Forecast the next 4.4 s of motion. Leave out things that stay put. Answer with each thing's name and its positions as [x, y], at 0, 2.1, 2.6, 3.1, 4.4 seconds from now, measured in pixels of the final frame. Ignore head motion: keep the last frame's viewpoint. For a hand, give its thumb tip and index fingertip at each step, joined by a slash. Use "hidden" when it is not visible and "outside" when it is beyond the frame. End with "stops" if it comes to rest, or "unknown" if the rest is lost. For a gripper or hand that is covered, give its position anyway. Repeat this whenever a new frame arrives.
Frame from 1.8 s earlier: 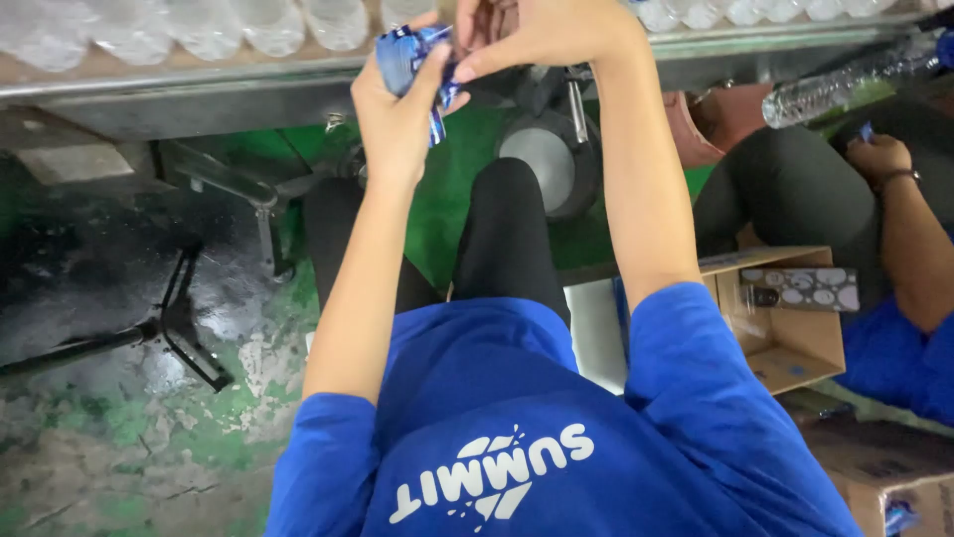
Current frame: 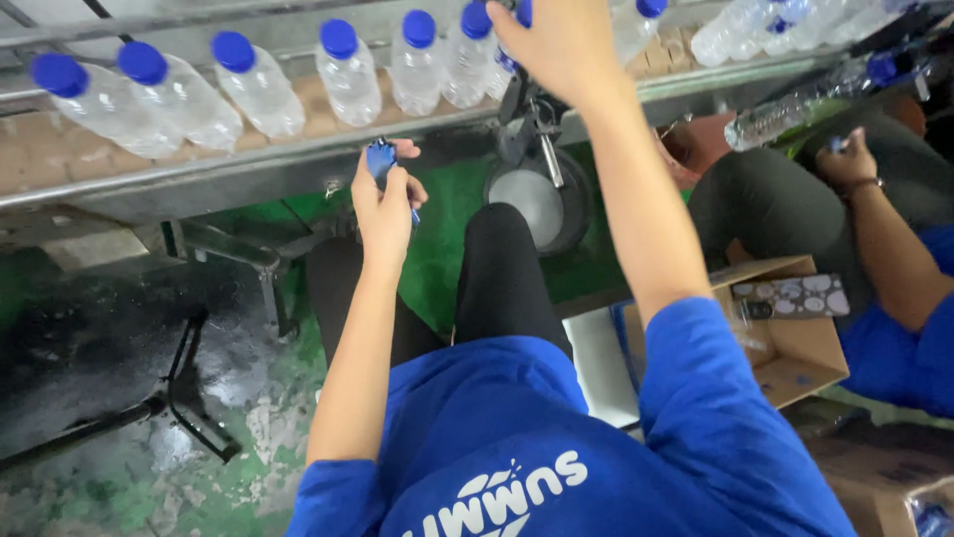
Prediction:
stack of blue sleeve labels: [383, 164] [385, 154] [384, 158] [413, 164] [428, 270]
blue sleeve label: hidden [574, 12] [598, 37] [679, 45] hidden
left hand: [400, 175]/[410, 151] [409, 141]/[387, 139] [399, 144]/[388, 130] [428, 164]/[436, 144] [446, 271]/[447, 275]

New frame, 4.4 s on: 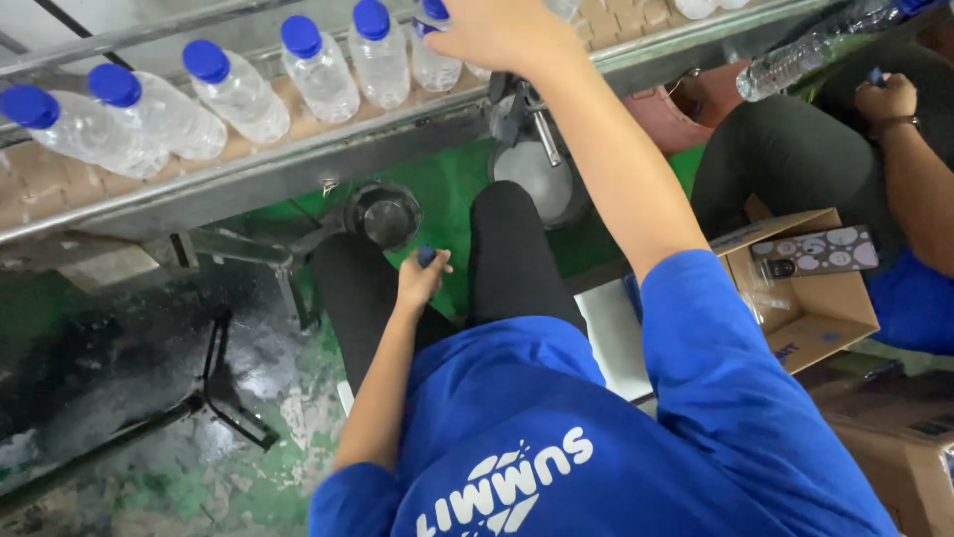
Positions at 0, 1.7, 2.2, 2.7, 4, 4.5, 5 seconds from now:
blue sleeve label: [426, 24] [657, 8] hidden hidden hidden hidden hidden
blue sleeve label: hidden outside [504, 14] [551, 25] hidden hidden hidden
blue sleeve label: hidden hidden hidden hidden [407, 185] [443, 15] hidden
left hand: [445, 257]/[446, 261] [440, 248]/[446, 254] [445, 251]/[447, 257] [436, 252]/[437, 245] [427, 240]/[441, 254] [430, 243]/[440, 257] [440, 252]/[443, 250]
right hand: [433, 41]/[434, 4] [420, 0]/[451, 13] unknown

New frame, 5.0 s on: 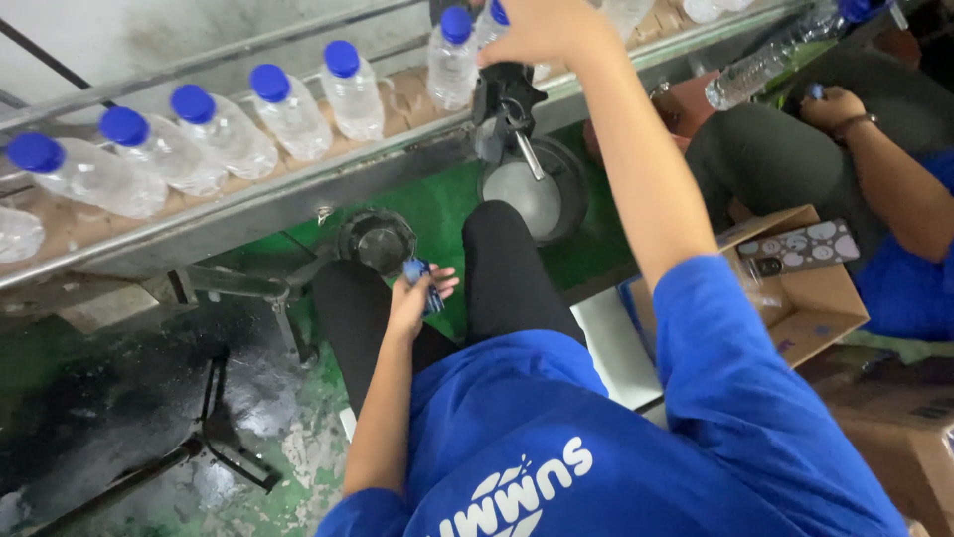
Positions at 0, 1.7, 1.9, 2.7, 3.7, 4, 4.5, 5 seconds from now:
stack of blue sleeve labels: [422, 282] [425, 280] [420, 278] [425, 285] [446, 315] stops
blue sleeve label: hidden [453, 61] [492, 43] outside stops
blue sleeve label: hidden hidden hidden hidden outside outside [563, 13] outside
left hand: [434, 269]/[437, 267] [437, 265]/[444, 270] [437, 269]/[439, 264] [438, 261]/[438, 269] [463, 297]/[469, 316] [457, 293]/[463, 310] [452, 293]/[466, 297] [459, 296]/[460, 292]

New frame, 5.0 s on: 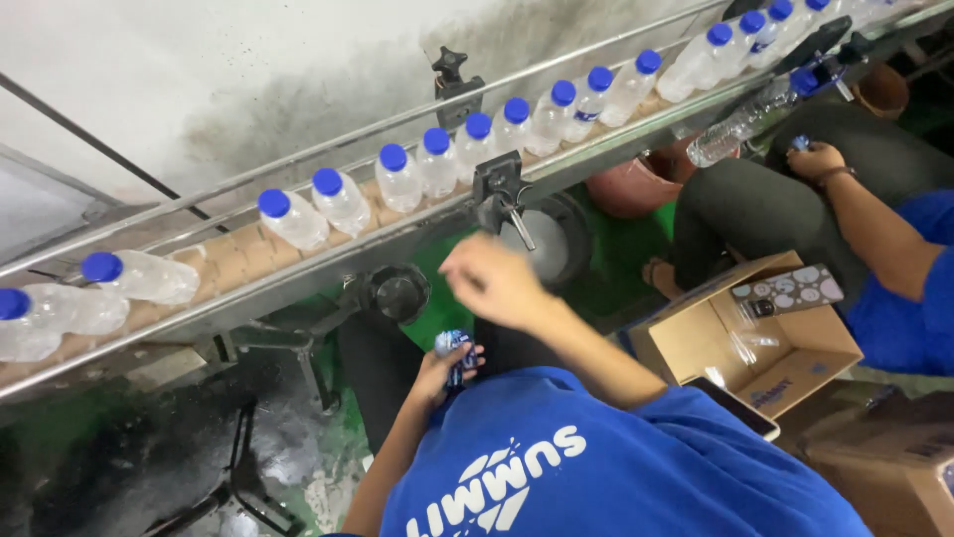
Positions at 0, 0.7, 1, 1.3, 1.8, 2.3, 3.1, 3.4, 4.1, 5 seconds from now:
stack of blue sleeve labels: [455, 355] [447, 365] [444, 380] [459, 365] [459, 351] [453, 355] [453, 357] [452, 355] [454, 349] [460, 363]
blue sleeve label: hidden [444, 354] [573, 253] [612, 89] [675, 78] [774, 110] [774, 110] [774, 110] hidden hidden
blue sleeve label: hidden hidden hidden hidden hidden hidden [495, 253] [562, 99] [618, 66] [745, 76]
left hand: [471, 341]/[472, 338] [450, 339]/[470, 347] [453, 358]/[469, 369] [468, 344]/[483, 354] [472, 349]/[480, 341] [470, 336]/[472, 338] [454, 329]/[471, 345] [453, 327]/[470, 342] [459, 324]/[470, 340] [477, 354]/[476, 349]
right hand: [462, 270]/[453, 261] [451, 328]/[450, 319] [531, 147]/[536, 134] [562, 96]/[570, 58] [601, 108]/[601, 55] [465, 351]/[466, 328] [475, 231]/[471, 226] [548, 97]/[560, 107] [612, 86]/[618, 56] [538, 223]/[537, 211]

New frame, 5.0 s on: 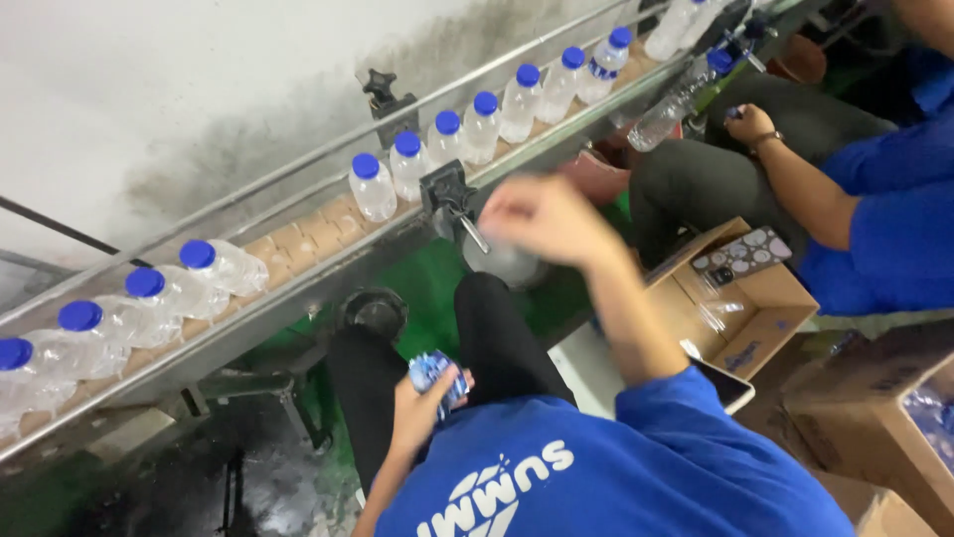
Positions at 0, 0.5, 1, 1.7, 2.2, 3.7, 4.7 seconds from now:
stack of blue sleeve labels: [438, 379] [443, 371] [413, 384] [402, 401] [422, 383] [387, 396] [402, 390]
blue sleeve label: hidden [451, 249] [521, 74] [381, 162] [436, 150] [497, 152] [497, 152]
left hand: [453, 367]/[453, 362] [440, 345]/[459, 348] [412, 359]/[432, 360] [401, 373]/[420, 376] [435, 372]/[440, 357] [387, 374]/[412, 377] [418, 375]/[419, 364]
right hand: [488, 229]/[486, 218] [464, 248]/[465, 242] [512, 73]/[522, 73] [404, 159]/[400, 133] [453, 157]/[430, 111] [354, 187]/[336, 162] [421, 223]/[414, 198]

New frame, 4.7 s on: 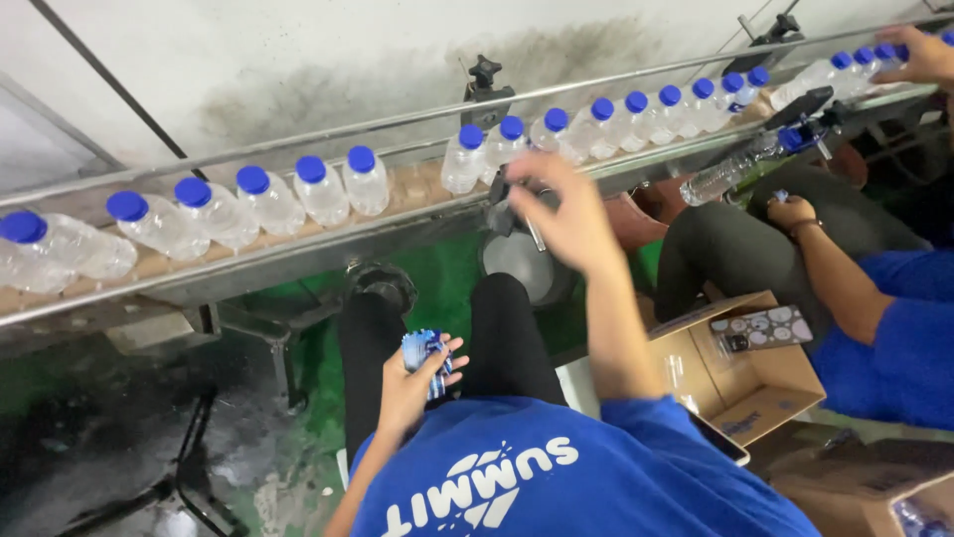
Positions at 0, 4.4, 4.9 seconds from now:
right hand: [506, 201]/[507, 177] [466, 264]/[473, 257] unknown

